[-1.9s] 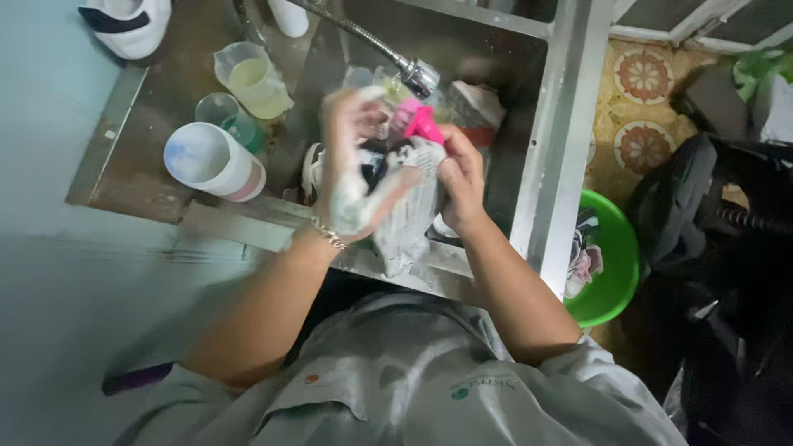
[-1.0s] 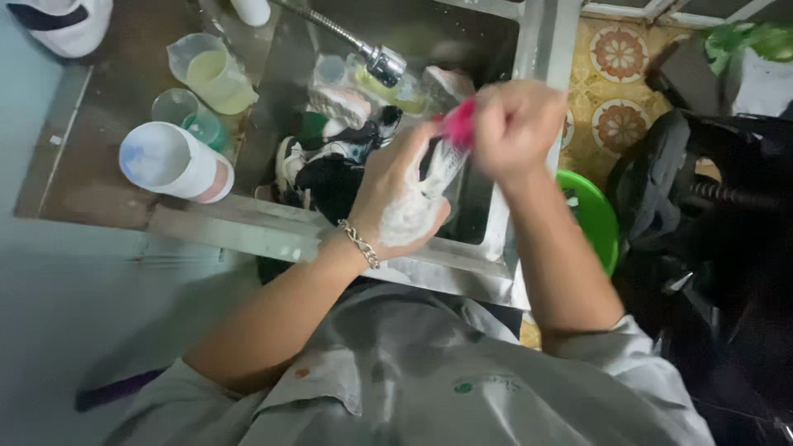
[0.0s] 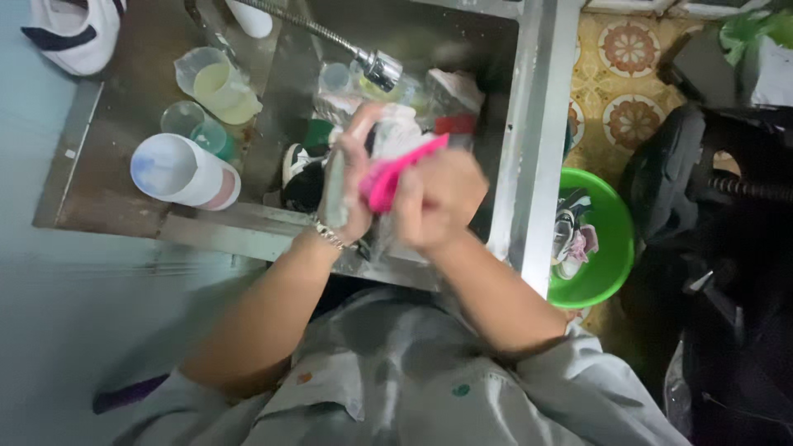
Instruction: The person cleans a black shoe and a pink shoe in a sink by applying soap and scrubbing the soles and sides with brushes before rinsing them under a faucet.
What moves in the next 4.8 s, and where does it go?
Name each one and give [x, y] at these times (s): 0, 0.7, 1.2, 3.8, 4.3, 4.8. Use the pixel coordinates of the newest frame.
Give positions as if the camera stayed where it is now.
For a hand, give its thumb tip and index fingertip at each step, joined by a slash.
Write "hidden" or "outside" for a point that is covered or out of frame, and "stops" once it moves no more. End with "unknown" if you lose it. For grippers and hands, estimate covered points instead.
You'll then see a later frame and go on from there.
black sneaker with white sole: [390, 167] [365, 174] [359, 160] [364, 146] [344, 163] [306, 225]
pink scrub brush: [396, 171] [390, 159] [372, 185] [378, 188] [433, 133] [440, 145]
left hand: [377, 137]/[394, 99] [335, 114]/[363, 120] [332, 119]/[358, 109] [344, 100]/[356, 109] [362, 151]/[335, 113] [273, 261]/[241, 235]
right hand: [465, 146]/[462, 169] [420, 126]/[419, 163] [403, 152]/[392, 191] [385, 229]/[403, 229] [441, 126]/[449, 145] [435, 217]/[442, 218]

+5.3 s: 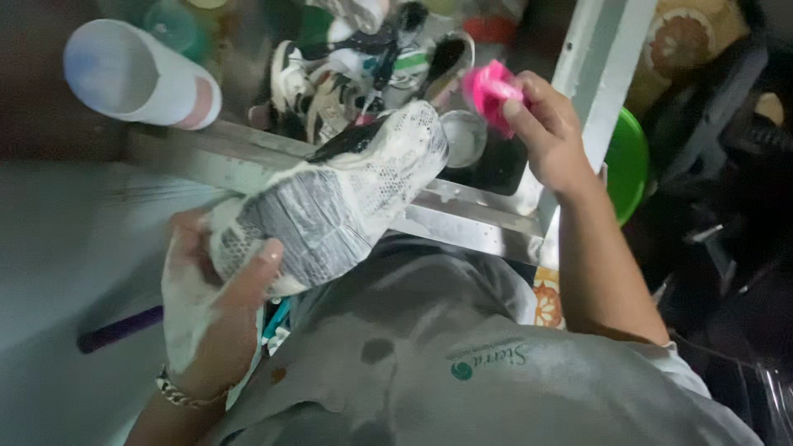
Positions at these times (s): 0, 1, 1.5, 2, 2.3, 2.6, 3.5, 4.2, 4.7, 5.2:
black sneaker with white sole: [332, 198] [340, 232] [348, 221] [345, 219] [351, 214] [350, 203] [342, 187] [341, 181] [340, 181] [347, 160]
pink scrub brush: [493, 94] [375, 130] [397, 103] [386, 145] [387, 149] [387, 178] [409, 127] [414, 111] [407, 137] [395, 153]
left hand: [272, 248]/[243, 226] [319, 294]/[296, 214] [319, 296]/[296, 212] [316, 288]/[307, 212] [341, 275]/[309, 196] [334, 269]/[311, 192] [327, 270]/[342, 192] [334, 264]/[321, 196] [347, 250]/[314, 194] [373, 236]/[369, 186]
right hand: [504, 103]/[497, 113] [411, 87]/[416, 131] [409, 83]/[423, 119] [380, 138]/[390, 158] [398, 137]/[395, 160] [396, 181]/[399, 204] [412, 116]/[438, 132] [399, 115]/[424, 120] [411, 132]/[420, 152] [421, 135]/[427, 164]

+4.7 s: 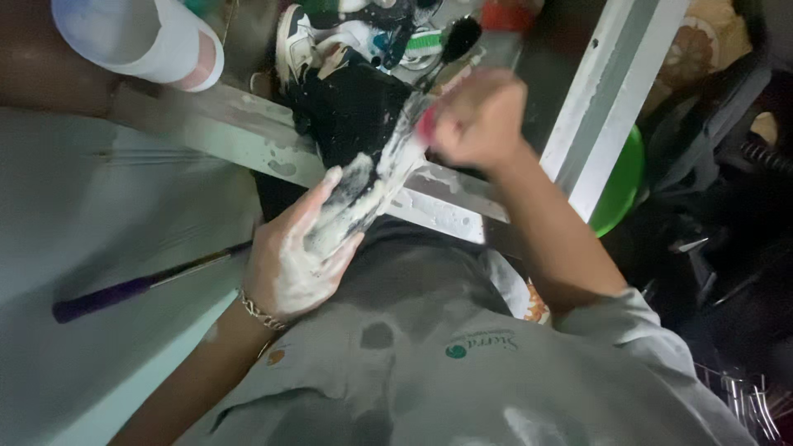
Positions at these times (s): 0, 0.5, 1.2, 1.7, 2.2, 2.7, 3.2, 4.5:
black sneaker with white sole: [359, 161] [368, 139] [365, 129] [375, 128] [372, 123] [373, 166] [357, 165] [447, 126]
pink scrub brush: [431, 121] [413, 137] [402, 170] [424, 139] [410, 169] [438, 112] [411, 150] [517, 147]
left hand: [358, 234]/[332, 172] [386, 222]/[389, 169] [396, 215]/[372, 147] [397, 216]/[381, 143] [385, 222]/[374, 144] [357, 247]/[348, 179] [328, 242]/[327, 171] [447, 184]/[485, 81]
right hand: [437, 116]/[443, 138] [442, 121]/[445, 152] [425, 150]/[433, 179] [433, 134]/[440, 163] [404, 184]/[423, 204] [444, 107]/[467, 131] [424, 131]/[436, 152] [536, 127]/[525, 163]

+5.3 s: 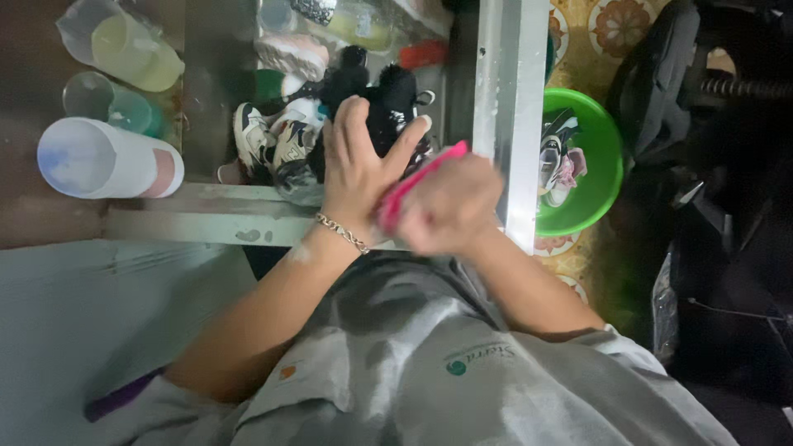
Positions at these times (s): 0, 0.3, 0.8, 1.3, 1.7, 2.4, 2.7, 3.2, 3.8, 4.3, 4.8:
black sneaker with white sole: [378, 142] [384, 139] [377, 140] [317, 173] [316, 180] [267, 180] [261, 181] [296, 189] [308, 207] [298, 233] [283, 239]
pink scrub brush: [415, 183] [410, 185] [419, 175] [396, 137] [393, 146] [324, 152] [326, 153] [369, 201] [376, 192] [365, 195] [373, 160]
left hand: [414, 134]/[416, 117] [418, 143]/[420, 122] [413, 130]/[414, 114] [333, 202]/[303, 174] [296, 214]/[263, 171] [327, 242]/[248, 179] [300, 225]/[215, 182] [329, 245]/[286, 231] [337, 257]/[297, 236] [285, 265]/[263, 238] [241, 253]/[224, 234]
right hand: [415, 179]/[428, 207] [410, 185]/[436, 208] [422, 179]/[436, 203] [388, 122]/[397, 138] [383, 156]/[387, 154] [311, 223]/[318, 165] [310, 221]/[320, 166] [349, 189]/[376, 203] [368, 193]/[388, 205] [352, 216]/[381, 223] [364, 153]/[388, 169]

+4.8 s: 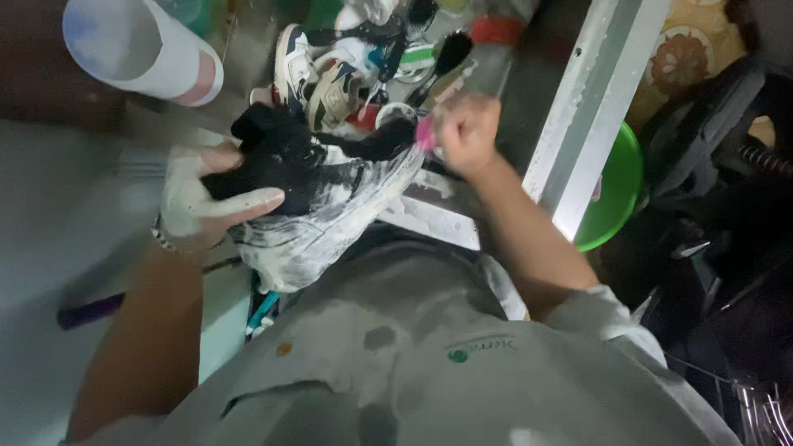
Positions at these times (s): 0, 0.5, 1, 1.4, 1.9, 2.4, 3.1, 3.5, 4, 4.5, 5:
black sneaker with white sole: [316, 192] [309, 187] [313, 182] [304, 193] [340, 177] [323, 187] [340, 180] [340, 165] [338, 158] [342, 161] [338, 153]
pink scrub brush: [426, 133] [416, 138] [419, 122] [421, 142] [468, 65] [483, 23] stops
small soap pump bottle: [451, 84] [451, 84] [451, 84] [451, 84] [451, 84] [455, 83] [459, 82] [449, 107] [440, 130] [445, 87] [453, 86]
left hand: [267, 195]/[256, 170] [255, 179]/[249, 157] [256, 182]/[255, 166] [257, 196]/[260, 187] [261, 252]/[275, 229] [336, 265]/[296, 219] [316, 203]/[327, 181] [320, 152]/[315, 159] [319, 169]/[320, 147] [342, 199]/[345, 165] [319, 181]/[323, 152]
right hand: [428, 125]/[447, 148] [410, 141]/[433, 166] [427, 111]/[439, 136] [424, 137]/[439, 162] [464, 51]/[496, 36] [425, 87]/[449, 83] [467, 65]/[506, 47] [446, 126]/[483, 60] [436, 151]/[474, 68] [446, 67]/[471, 49] [433, 72]/[443, 78]

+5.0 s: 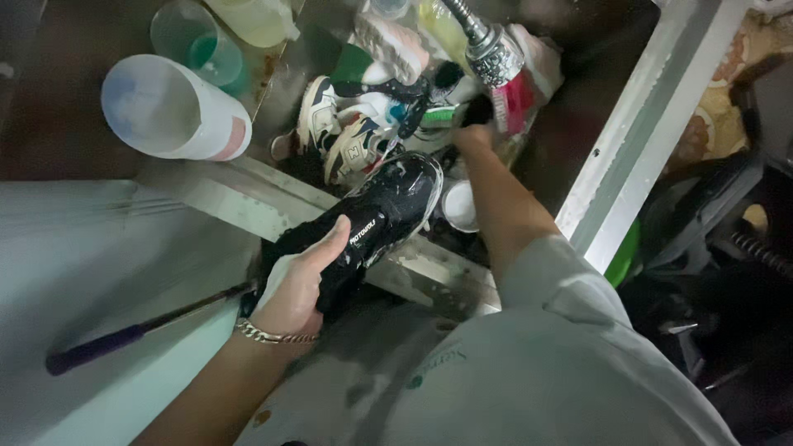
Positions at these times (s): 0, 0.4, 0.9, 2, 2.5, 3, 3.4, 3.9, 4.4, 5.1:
black sneaker with white sole: [357, 229] [359, 216] [359, 245] [411, 227] [424, 236] [421, 253] [401, 226] [408, 227] [410, 225] [419, 218]
black handled shoe brush: [476, 114] [485, 157] [460, 206] [439, 232] [498, 190] [464, 222] [528, 214] [451, 261] [457, 237] [418, 257]
left hand: [335, 257]/[341, 224] [346, 233]/[335, 225] [321, 238]/[341, 245] [361, 214]/[388, 206] [392, 221]/[403, 228] [428, 254]/[411, 262] [438, 276]/[431, 286] [446, 297]/[432, 292] [449, 302]/[431, 285] [459, 302]/[440, 276]
right hand: [452, 134]/[460, 140] [497, 173]/[494, 166] [471, 195]/[471, 202] [460, 253]/[460, 256] [498, 220]/[495, 219] [483, 249]/[482, 245] [527, 248]/[524, 244] [474, 275]/[476, 271] [482, 254]/[482, 256] [426, 267]/[436, 269]

